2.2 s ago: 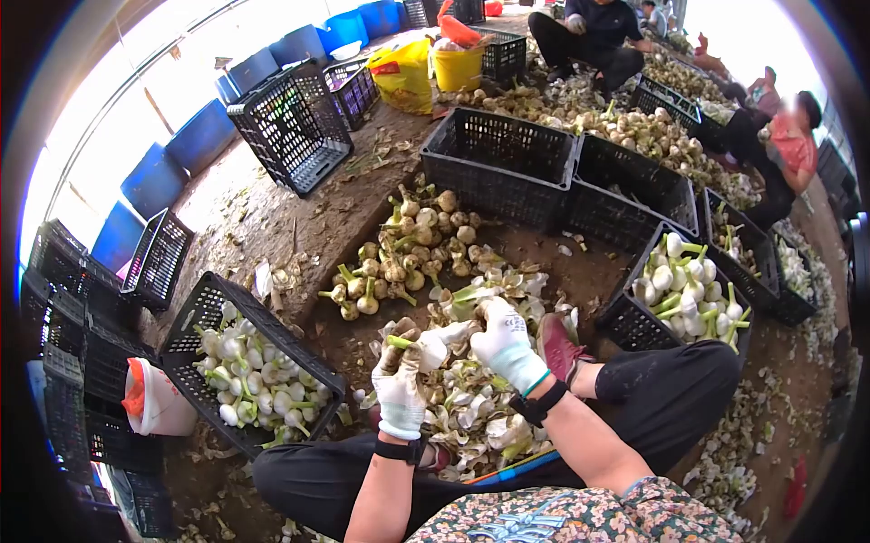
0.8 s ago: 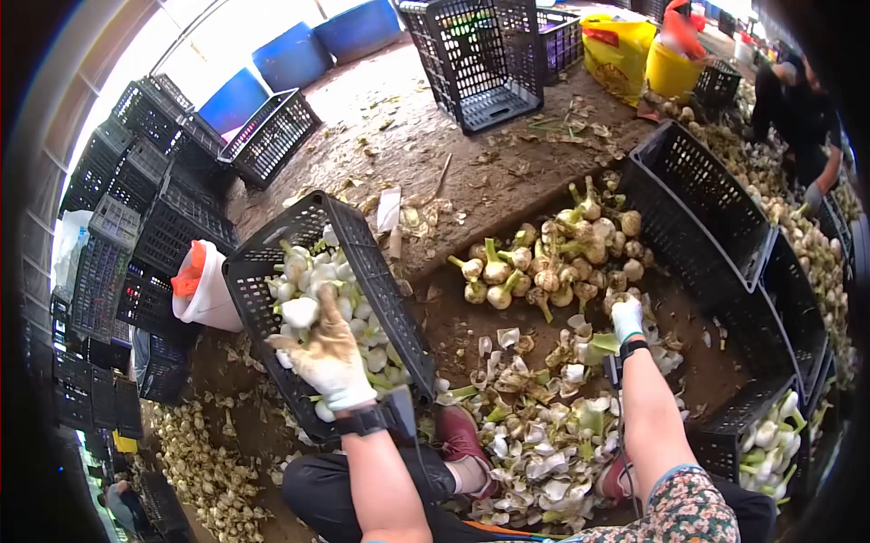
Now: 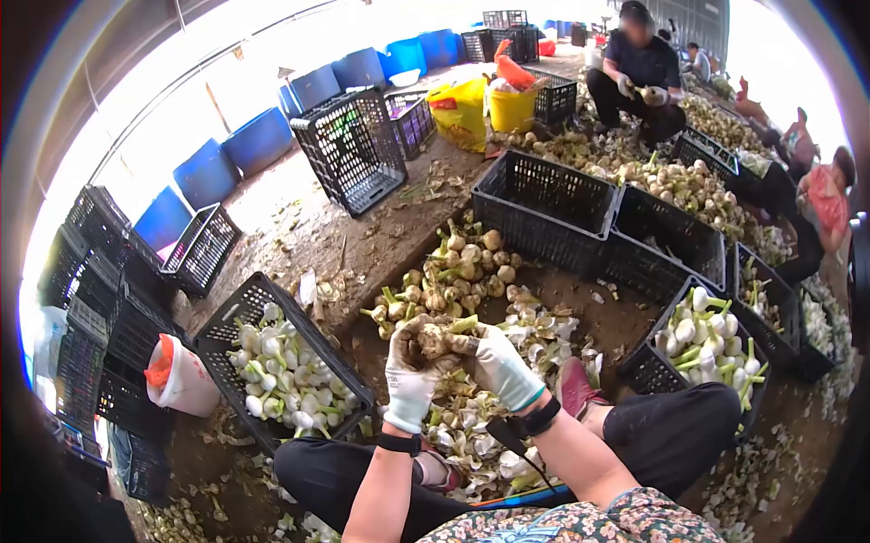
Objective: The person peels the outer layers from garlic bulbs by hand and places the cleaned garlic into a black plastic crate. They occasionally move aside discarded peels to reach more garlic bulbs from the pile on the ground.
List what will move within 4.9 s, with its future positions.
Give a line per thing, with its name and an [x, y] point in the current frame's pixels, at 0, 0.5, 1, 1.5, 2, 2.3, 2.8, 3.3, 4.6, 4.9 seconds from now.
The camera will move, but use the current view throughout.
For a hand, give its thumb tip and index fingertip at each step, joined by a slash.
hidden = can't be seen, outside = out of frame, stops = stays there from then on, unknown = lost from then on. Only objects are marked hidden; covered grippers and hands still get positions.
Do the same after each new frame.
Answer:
garlic bulb with short green stalk: [432, 339] [443, 348] [446, 353] [451, 360] [447, 372] [442, 375] [438, 353] [436, 350] [417, 356] [426, 361]
left hand: [457, 356]/[423, 321] [468, 369]/[437, 335] [448, 357]/[429, 335] [465, 373]/[448, 336] [470, 387]/[455, 344] [462, 391]/[446, 346] [441, 362]/[423, 343] [423, 357]/[420, 344] [419, 361]/[420, 349] [426, 373]/[438, 357]
right hand: [453, 337]/[446, 328] [455, 336]/[447, 331] [470, 357]/[461, 342] [498, 333]/[495, 322] [478, 369]/[473, 364] [470, 369]/[467, 365] [464, 358]/[459, 347] [465, 344]/[466, 338] [434, 356]/[437, 354] [448, 357]/[448, 360]

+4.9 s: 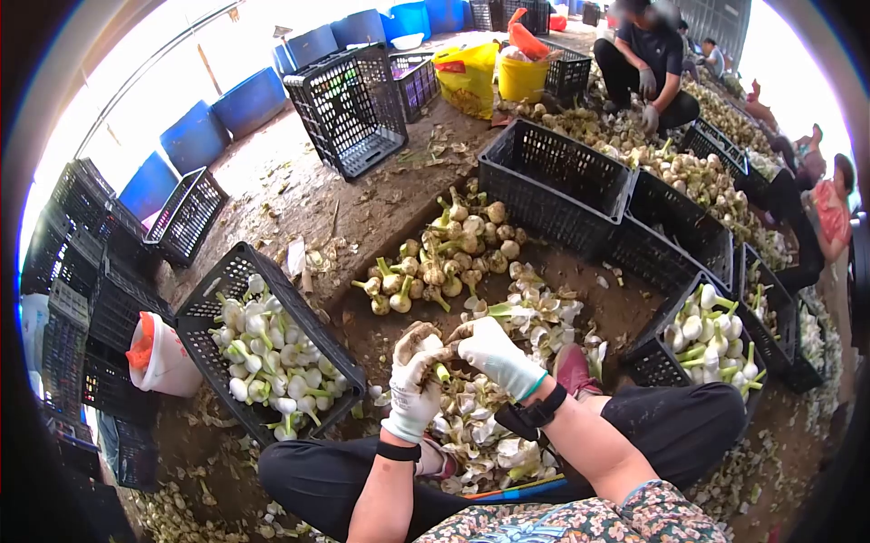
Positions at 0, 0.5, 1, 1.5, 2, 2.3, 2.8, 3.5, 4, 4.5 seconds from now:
garlic bulb with short green stalk: [431, 352] [409, 345] [424, 356] [252, 324] hidden hidden hidden hidden hidden hidden
heap of garlic peels: [483, 418] [483, 418] [483, 418] [483, 418] [492, 354] [487, 375] [529, 407] [534, 389] [409, 425] [332, 485]
left hand: [431, 366]/[448, 351] [390, 353]/[391, 332] [431, 360]/[430, 348] [227, 330]/[246, 302] [378, 255]/[376, 250] [407, 292]/[400, 267] [264, 273]/[265, 245] [454, 372]/[460, 368] [452, 438]/[455, 426] [387, 477]/[384, 470]
right hand: [456, 347]/[455, 349] [448, 354]/[446, 345] [453, 349]/[453, 348] [506, 353]/[512, 338] [537, 284]/[552, 264] [491, 347]/[492, 326] [474, 423]/[464, 408] [539, 411]/[541, 390] [521, 446]/[515, 437] [566, 337]/[566, 338]

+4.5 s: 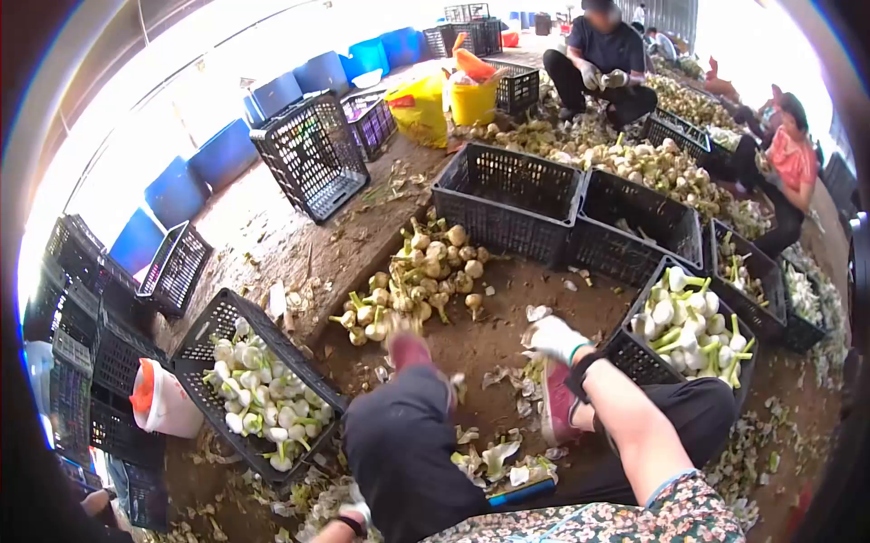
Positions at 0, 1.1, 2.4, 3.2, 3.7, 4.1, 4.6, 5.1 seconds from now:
large garlic bulb with thick stalk: hidden hidden [408, 263] [420, 355] [406, 398] [418, 386] [428, 380] [427, 383]
pile of unpeeled garlic bulbs: [415, 278] [414, 276] [420, 328] stops
left hand: [379, 495]/[378, 490] [409, 236]/[396, 236] [394, 277]/[388, 258] [454, 380]/[409, 326] [425, 406]/[390, 381] [429, 396]/[396, 370] [456, 395]/[417, 371] [456, 398]/[416, 372]
right hand: [529, 343]/[530, 343] [423, 223]/[426, 224] [427, 260]/[426, 261] [446, 350]/[433, 324] [437, 397]/[428, 372] [450, 376]/[441, 360] [454, 368]/[452, 349] [447, 367]/[448, 348]

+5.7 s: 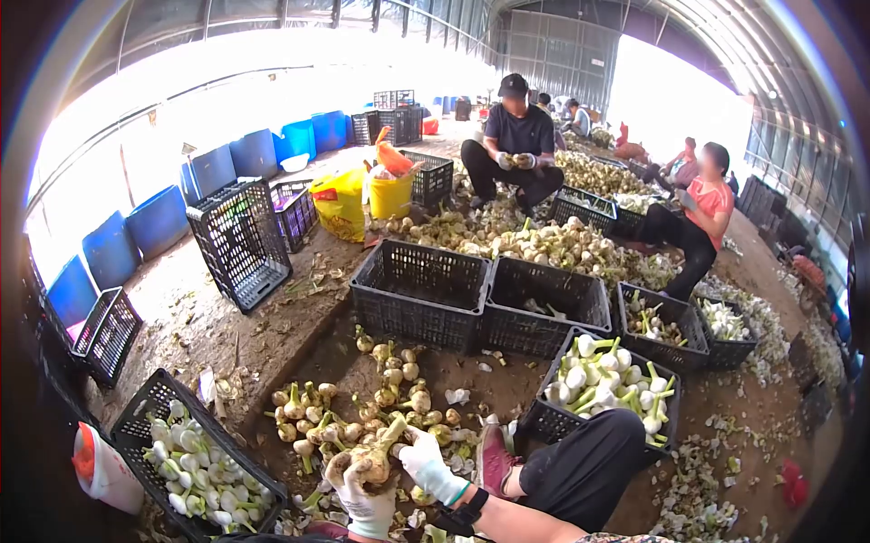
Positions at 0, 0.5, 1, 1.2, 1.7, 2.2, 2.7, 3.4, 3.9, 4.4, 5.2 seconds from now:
large garlic bulb with thick stalk: [368, 464] [366, 458] [373, 458] [370, 468] [376, 480] [372, 476] [373, 467] [377, 463] [366, 465] [591, 370] hidden
garlic bulb with green stalk: [423, 494] [423, 494] [423, 494] [423, 494] [423, 494] [423, 494] [423, 494] [423, 494] [423, 494] [423, 494] [397, 470]
left hand: [396, 478]/[364, 464] [363, 462]/[352, 445] [368, 469]/[357, 440] [384, 471]/[355, 445] [400, 495]/[355, 448] [387, 483]/[356, 454] [367, 471]/[354, 455] [356, 459]/[355, 450] [342, 459]/[345, 441] [336, 442]/[329, 431] [403, 478]/[385, 448]
right hand: [396, 447]/[390, 429] [394, 449]/[378, 433] [398, 445]/[392, 430] [393, 456]/[382, 447] [388, 478]/[380, 465] [398, 465]/[393, 459] [402, 457]/[402, 443] [387, 461]/[389, 453] [416, 461]/[400, 449] [581, 368]/[592, 357] [406, 454]/[399, 454]

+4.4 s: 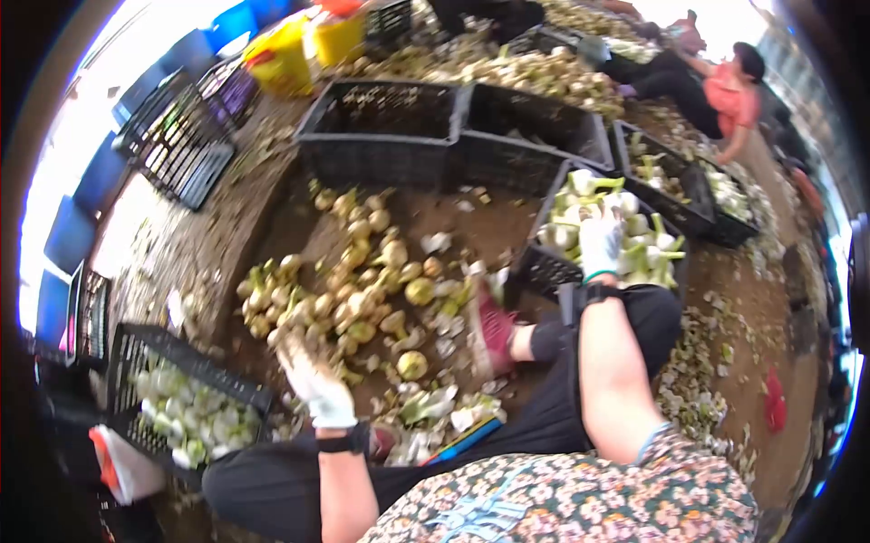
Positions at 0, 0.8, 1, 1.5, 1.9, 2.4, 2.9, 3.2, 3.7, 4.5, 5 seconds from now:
garlic bulb with green stalk: [412, 364] [373, 349] [362, 340] [358, 347] [353, 342] [353, 337] [354, 364] [363, 367] [350, 355] [332, 355] [339, 356]
left hand: [288, 339]/[281, 323] [375, 366]/[351, 328] [381, 361]/[338, 330] [381, 364]/[333, 335] [356, 364]/[322, 332] [341, 358]/[328, 329] [363, 398]/[324, 339] [383, 387]/[337, 335] [351, 360]/[328, 346] [317, 365]/[301, 353] [347, 361]/[323, 353]
right hand: [583, 210]/[596, 198] [373, 335]/[367, 335] [354, 338]/[352, 318] [356, 342]/[352, 328] [389, 344]/[359, 325] [372, 344]/[364, 331] [417, 327]/[418, 316] [369, 365]/[361, 354] [368, 350]/[366, 338] [368, 335]/[369, 320] [365, 362]/[352, 330]

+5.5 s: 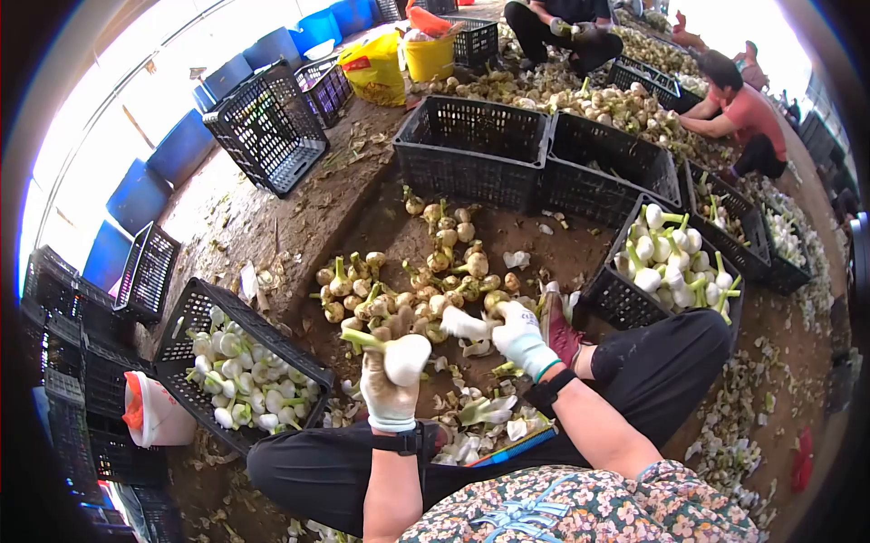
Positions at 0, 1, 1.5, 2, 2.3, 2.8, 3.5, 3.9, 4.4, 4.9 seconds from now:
garlic bulb with long stalk: [495, 301] [495, 301] [436, 320] [419, 336] [421, 334] [429, 345] [436, 382] [455, 337] [460, 343] [460, 335]
left hand: [364, 350]/[382, 331] [402, 336]/[384, 326] [447, 339]/[419, 311] [439, 350]/[401, 324] [412, 343]/[403, 319] [450, 355]/[420, 325] [456, 410]/[437, 347] [452, 358]/[429, 325] [445, 348]/[438, 340] [408, 331]/[413, 320]
right hand: [493, 324]/[492, 319] [523, 290]/[519, 271] [459, 304]/[452, 297] [439, 326]/[432, 310] [451, 331]/[438, 313] [473, 335]/[455, 327] [503, 301]/[500, 290] [467, 335]/[453, 312] [468, 345]/[459, 321] [465, 346]/[455, 331]

